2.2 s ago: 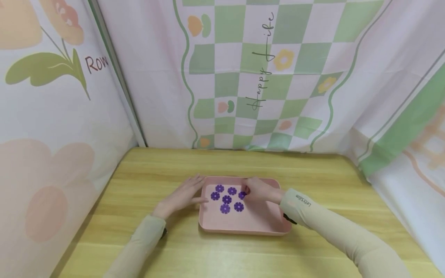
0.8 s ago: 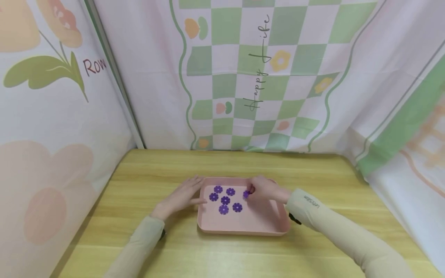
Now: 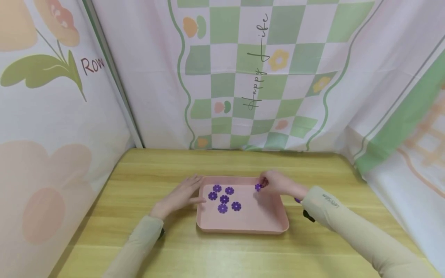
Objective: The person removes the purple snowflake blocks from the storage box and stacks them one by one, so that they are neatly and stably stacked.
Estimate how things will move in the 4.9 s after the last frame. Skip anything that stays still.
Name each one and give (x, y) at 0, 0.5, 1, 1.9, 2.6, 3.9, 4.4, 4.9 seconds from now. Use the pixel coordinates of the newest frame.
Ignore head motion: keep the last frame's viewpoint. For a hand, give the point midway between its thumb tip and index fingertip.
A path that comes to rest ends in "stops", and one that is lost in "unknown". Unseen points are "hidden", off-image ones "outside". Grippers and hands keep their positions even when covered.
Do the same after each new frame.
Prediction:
purple snowflake block: (259, 187) (268, 184) (276, 184) (293, 189) (297, 195) (298, 196) stops
right hand: (269, 188) (278, 186) (287, 186) (303, 193) (308, 198) (309, 199) (306, 196) (299, 192)

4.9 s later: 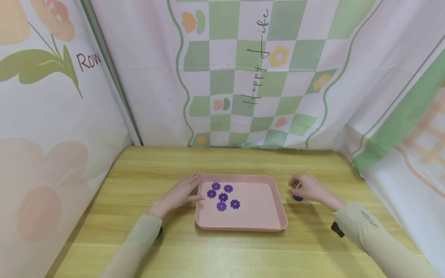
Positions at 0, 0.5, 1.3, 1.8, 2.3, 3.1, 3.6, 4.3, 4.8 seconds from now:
right hand: (298, 190) (292, 186) (283, 184) (276, 186) (269, 189) (260, 193) (255, 195) (249, 200) (248, 201)

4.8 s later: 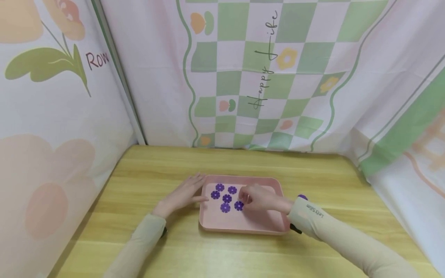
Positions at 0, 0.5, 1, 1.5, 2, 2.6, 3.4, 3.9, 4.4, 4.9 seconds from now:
purple snowflake block: (238, 205) (238, 205) (238, 205) (238, 205) (239, 205) (239, 205) (248, 198) (259, 190) (271, 186) (282, 186)
right hand: (253, 204) (251, 205) (249, 206) (250, 206) (251, 206) (251, 206) (259, 199) (269, 193) (282, 189) (292, 189)

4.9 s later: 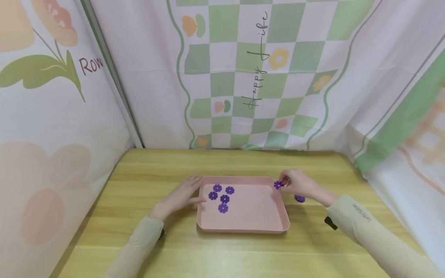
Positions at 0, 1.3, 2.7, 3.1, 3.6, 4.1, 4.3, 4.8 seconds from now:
purple snowflake block: (278, 185) (298, 193) (299, 195) stops
right hand: (289, 187) (309, 196) (310, 198) (304, 192) (291, 187) (277, 188) (272, 188) (261, 187)

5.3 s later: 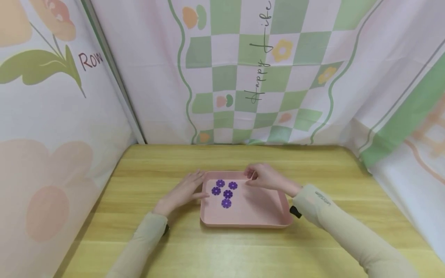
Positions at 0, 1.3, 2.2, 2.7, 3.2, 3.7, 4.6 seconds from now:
right hand: (255, 180) (244, 186) (242, 187) (243, 188) (244, 188) (244, 188) (250, 187)

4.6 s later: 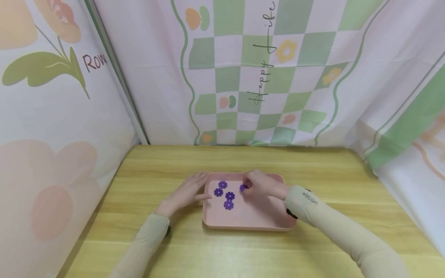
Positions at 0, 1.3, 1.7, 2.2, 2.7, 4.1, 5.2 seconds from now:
purple snowflake block: (243, 188) (272, 179) (281, 180) (290, 181) (297, 186) (306, 192) (307, 194)
right hand: (253, 189) (282, 182) (291, 182) (301, 184) (307, 188) (316, 195) (302, 185)

